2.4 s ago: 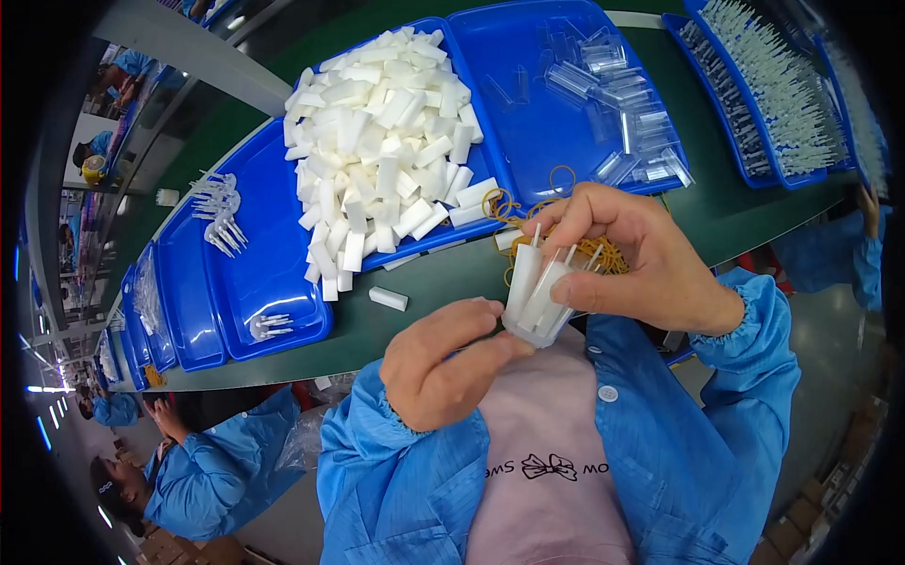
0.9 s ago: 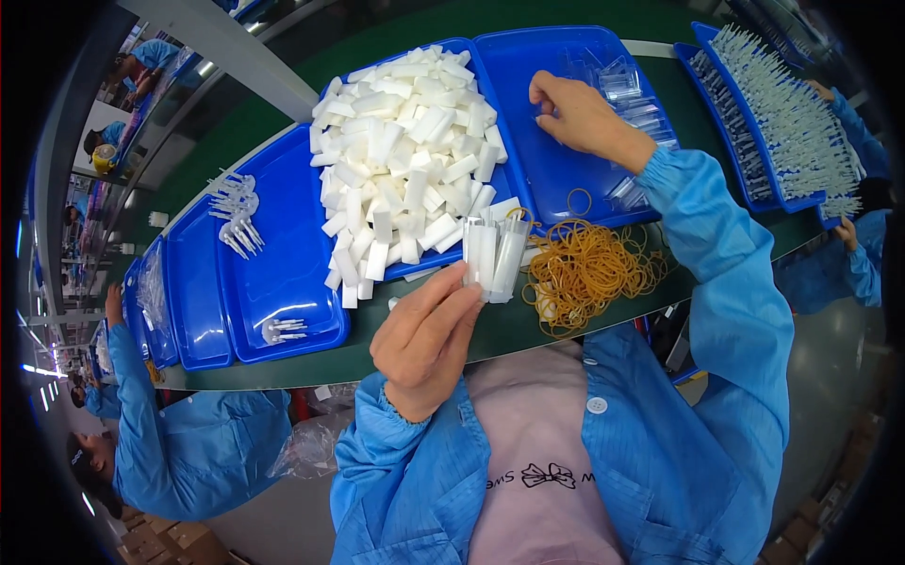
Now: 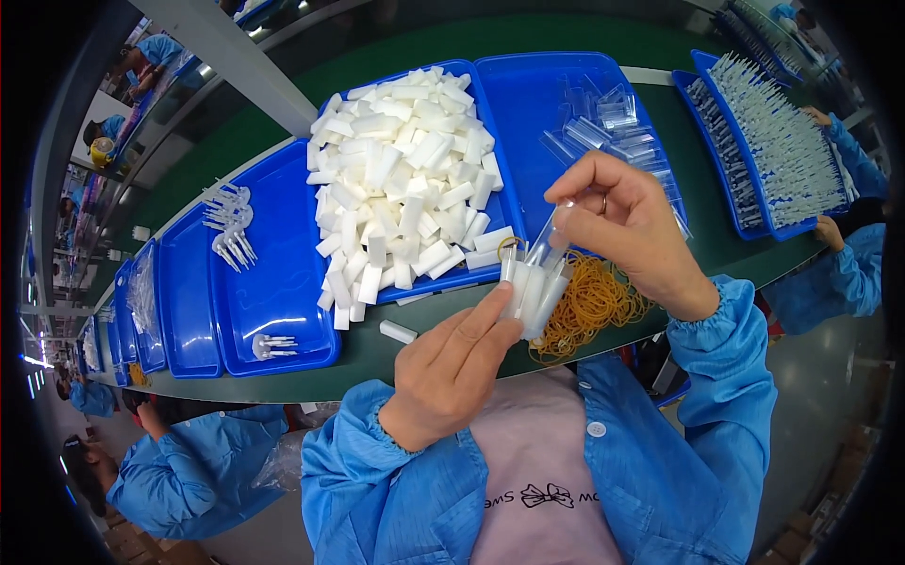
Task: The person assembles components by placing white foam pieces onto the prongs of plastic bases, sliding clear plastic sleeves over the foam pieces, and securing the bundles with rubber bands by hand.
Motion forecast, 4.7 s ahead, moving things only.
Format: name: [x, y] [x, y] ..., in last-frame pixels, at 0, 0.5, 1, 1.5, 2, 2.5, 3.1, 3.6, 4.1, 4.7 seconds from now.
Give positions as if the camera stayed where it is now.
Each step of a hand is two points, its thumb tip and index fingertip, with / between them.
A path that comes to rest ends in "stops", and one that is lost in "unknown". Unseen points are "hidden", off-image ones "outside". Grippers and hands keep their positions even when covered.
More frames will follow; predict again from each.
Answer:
pronged base with sleeved foam pieces: [532, 297] [546, 307] [566, 324] [597, 356] [596, 358] [592, 340] [451, 332] [484, 299] [499, 309] [477, 340]
clear plastic sleeve: [549, 240] [556, 242] [580, 257] [616, 297] [613, 346] hidden hidden hidden hidden hidden
yellow rubber band: hidden hidden hidden hidden hidden hidden hidden [485, 262] [507, 305] [532, 355]
left hand: [497, 341]/[508, 322] [511, 349]/[518, 336] [523, 359]/[536, 357] [543, 390]/[547, 394] [535, 392]/[548, 387] [544, 366]/[549, 317] [472, 361]/[490, 292] [511, 305]/[510, 268] [517, 327]/[513, 315] [531, 362]/[516, 339]
right hand: [557, 221]/[549, 201] [565, 228]/[556, 209] [593, 238]/[581, 217] [629, 277]/[616, 250] [626, 347]/[628, 308] [589, 362]/[592, 328] [563, 211]/[569, 204] [515, 263]/[498, 251] [487, 382]/[433, 364] [528, 448]/[477, 450]

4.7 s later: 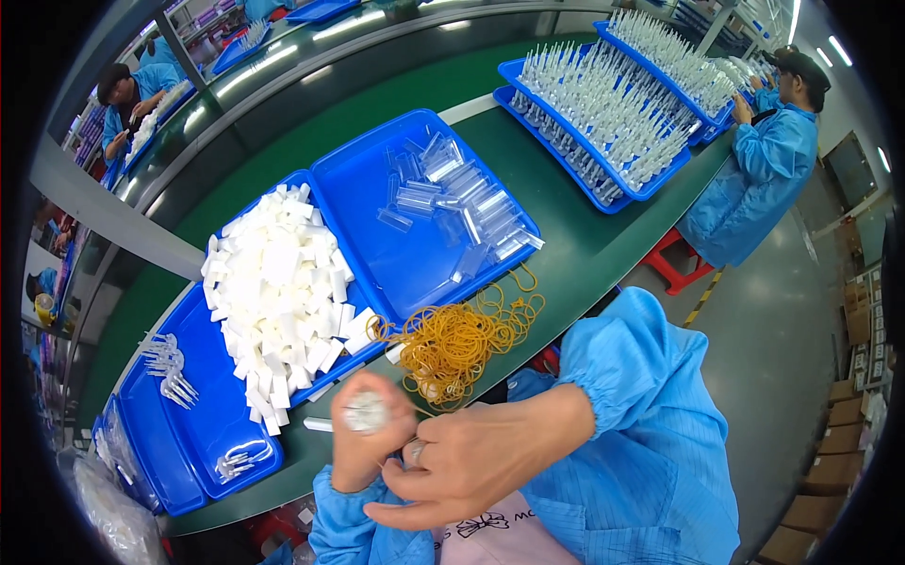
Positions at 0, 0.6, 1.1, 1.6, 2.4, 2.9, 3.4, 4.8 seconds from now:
pronged base with sleeved foam pieces: [366, 412] [308, 412] [355, 375] [345, 415] [374, 108] [313, 137] stops
yellow rubber band: [410, 411] [345, 365] [344, 392] [344, 415] hidden hidden hidden hidden
white pronged plastic base: hidden hidden hidden hidden [167, 396] [173, 394] [179, 444] [262, 447]
left hand: [424, 415]/[400, 401] [291, 437]/[286, 392] [333, 403]/[303, 301] [259, 378]/[299, 313] [186, 420]/[181, 413] [165, 390]/[161, 390] [177, 470]/[171, 442] [251, 479]/[244, 448]
right hand: [433, 488]/[378, 499] [372, 365]/[300, 322] [364, 397]/[338, 372] [351, 452]/[318, 403] [374, 106]/[372, 91] [364, 134]/[354, 118] [395, 202]/[388, 185] [395, 329]/[393, 326]

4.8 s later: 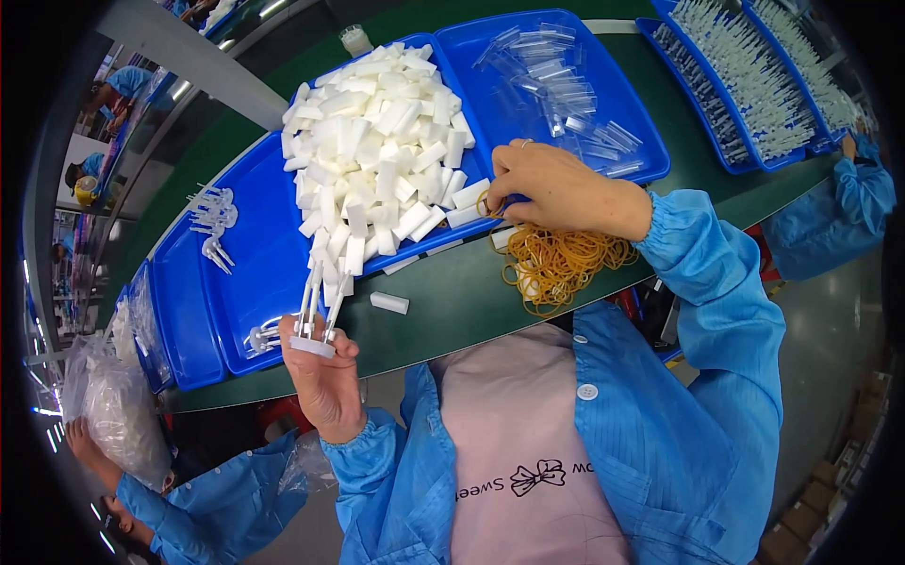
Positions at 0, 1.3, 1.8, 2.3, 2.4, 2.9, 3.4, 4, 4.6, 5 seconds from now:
white pronged plastic base: [317, 319] [325, 316] [325, 318] [327, 323] [325, 323] [373, 314] [468, 296] [481, 300] [476, 304] [434, 288]
white foam piece: [503, 237] hidden [521, 232] [526, 225] [527, 223] [532, 216] [523, 199] [510, 243] [499, 306] [452, 276]
left hand: [292, 357]/[291, 319] [298, 356]/[307, 331] [297, 356]/[311, 333] [304, 358]/[309, 335] [303, 359]/[309, 335] [379, 340]/[358, 333] [463, 333]/[455, 311] [480, 335]/[471, 311] [484, 337]/[461, 308] [428, 318]/[407, 298]
right hand: [507, 213]/[504, 210] [513, 243]/[510, 245] [544, 236]/[535, 232] [528, 239]/[504, 232] [531, 239]/[510, 231] [532, 220]/[521, 207] [516, 176]/[504, 174] [502, 210]/[498, 212] [492, 289]/[497, 273] [521, 293]/[492, 253]

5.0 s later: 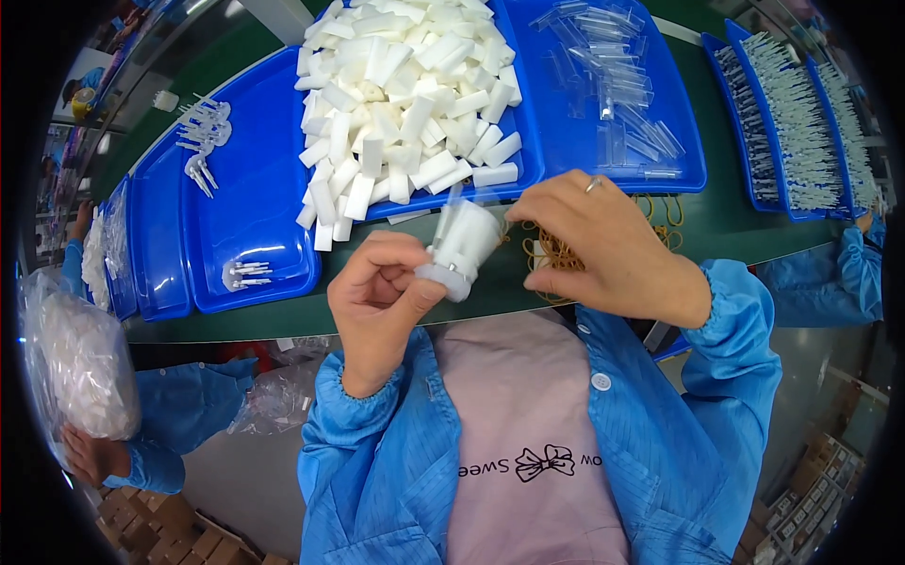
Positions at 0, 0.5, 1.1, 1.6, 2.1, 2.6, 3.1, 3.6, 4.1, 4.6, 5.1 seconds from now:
white pronged plastic base: [457, 254] [422, 252] [419, 252] [421, 253] [430, 258] [497, 288] [498, 292] [491, 304] [305, 268] [354, 277] [427, 301]
white foam piece: [468, 240] [429, 238] [427, 238] [428, 239] [441, 245] [508, 284] [511, 288] hidden hidden hidden hidden
white foam piece: [540, 254] [536, 250] [531, 246] [532, 247] [527, 233] [545, 203] [532, 235] [504, 304] [315, 256] [363, 268] [440, 295]
white foam piece: [387, 256] [387, 256] [387, 256] [387, 256] [387, 256] [387, 256] [387, 256] [387, 256] [405, 234] [426, 209] [453, 181]
pile of yellow rubber bands: [601, 237] [605, 222] [580, 245] [563, 256] [565, 227] stops
left hand: [439, 286]/[420, 258] [407, 284]/[384, 264] [405, 287]/[383, 262] [403, 287]/[382, 265] [412, 289]/[393, 267] [469, 316]/[477, 302] [474, 323]/[480, 300] [474, 322]/[444, 271] [285, 306]/[268, 282] [342, 312]/[327, 298] [408, 337]/[400, 329]
right hand: [541, 276]/[523, 226] [541, 273]/[516, 257] [540, 247]/[532, 228] [553, 229]/[525, 220] [548, 234]/[542, 225] [563, 175]/[544, 179] [545, 203]/[537, 202] [510, 287]/[514, 271] [415, 280]/[383, 259] [417, 273]/[402, 261] [452, 146]/[456, 167]

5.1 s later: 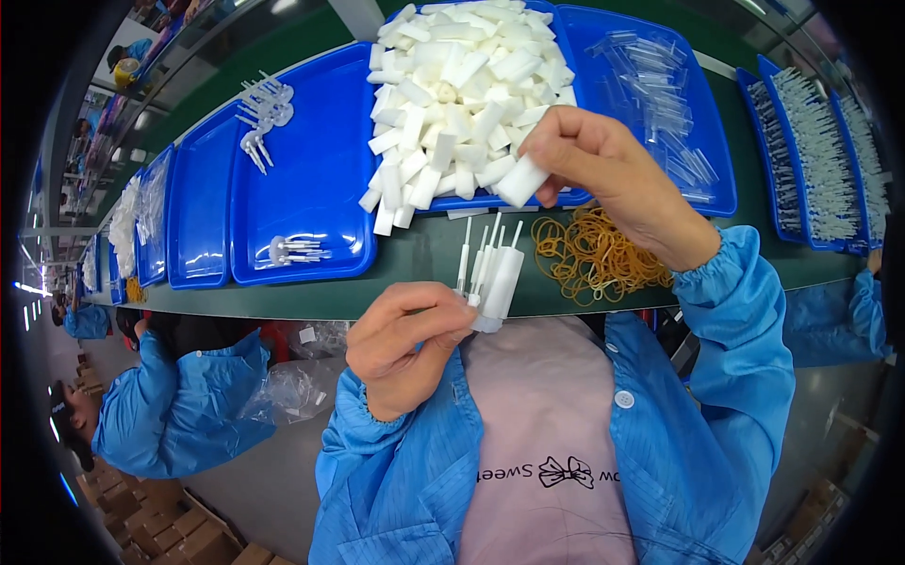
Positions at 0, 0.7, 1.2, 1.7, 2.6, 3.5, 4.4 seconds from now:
white pronged plastic base: [489, 287] [503, 303] [512, 317] [519, 309] [363, 253] [460, 267] [510, 271]
white foam piece: [502, 282] [519, 300] [529, 315] hidden hidden hidden hidden
white foam piece: [523, 179] [528, 232] [539, 254] [535, 305] [381, 250] [475, 265] [526, 269]
white foam piece: hidden hidden hidden hidden hidden [546, 148] [533, 187]
left hand: [464, 321]/[463, 309] [473, 333]/[477, 320] [478, 355]/[496, 340] [504, 335]/[475, 282] [333, 287]/[324, 260] [446, 303]/[443, 290] [491, 310]/[496, 290]
right hand: [533, 145]/[530, 166] [535, 195]/[521, 210] [543, 225]/[544, 222] [539, 281]/[537, 272] [476, 220]/[462, 209] [545, 145]/[517, 139] [554, 162]/[508, 157]

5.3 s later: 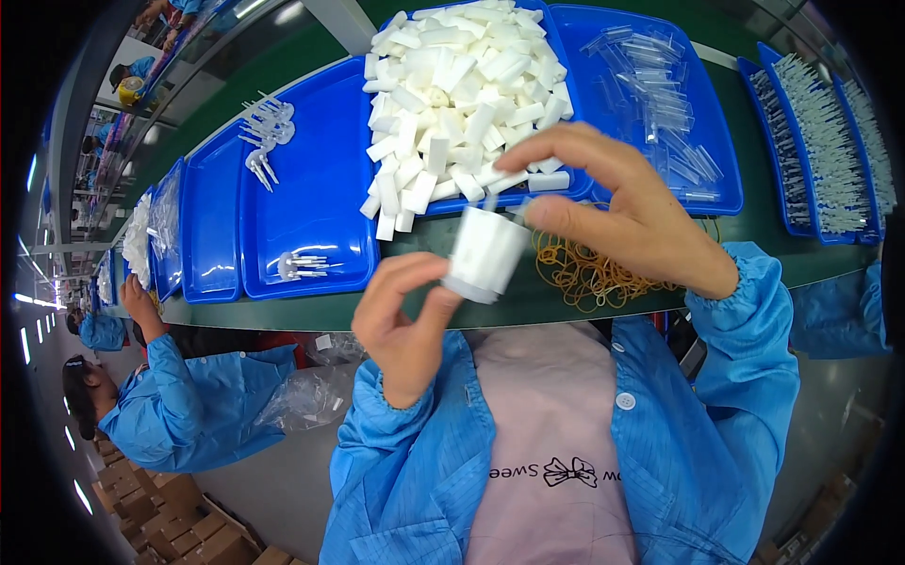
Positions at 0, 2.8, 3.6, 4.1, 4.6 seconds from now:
white pronged plastic base: [485, 257] [524, 299] [451, 268] [420, 265] [463, 264]
white foam piece: [491, 250] [542, 299] hidden hidden hidden
white foam piece: hidden [529, 255] [468, 265] [440, 261] [481, 263]
left hand: [454, 288]/[437, 265] [494, 350]/[518, 328] [428, 296]/[411, 282] [404, 295]/[388, 286] [432, 295]/[421, 282]
right hand: [530, 226]/[519, 195] [524, 221]/[517, 223] [530, 212]/[531, 195] [537, 216]/[540, 213] [648, 130]/[639, 120]

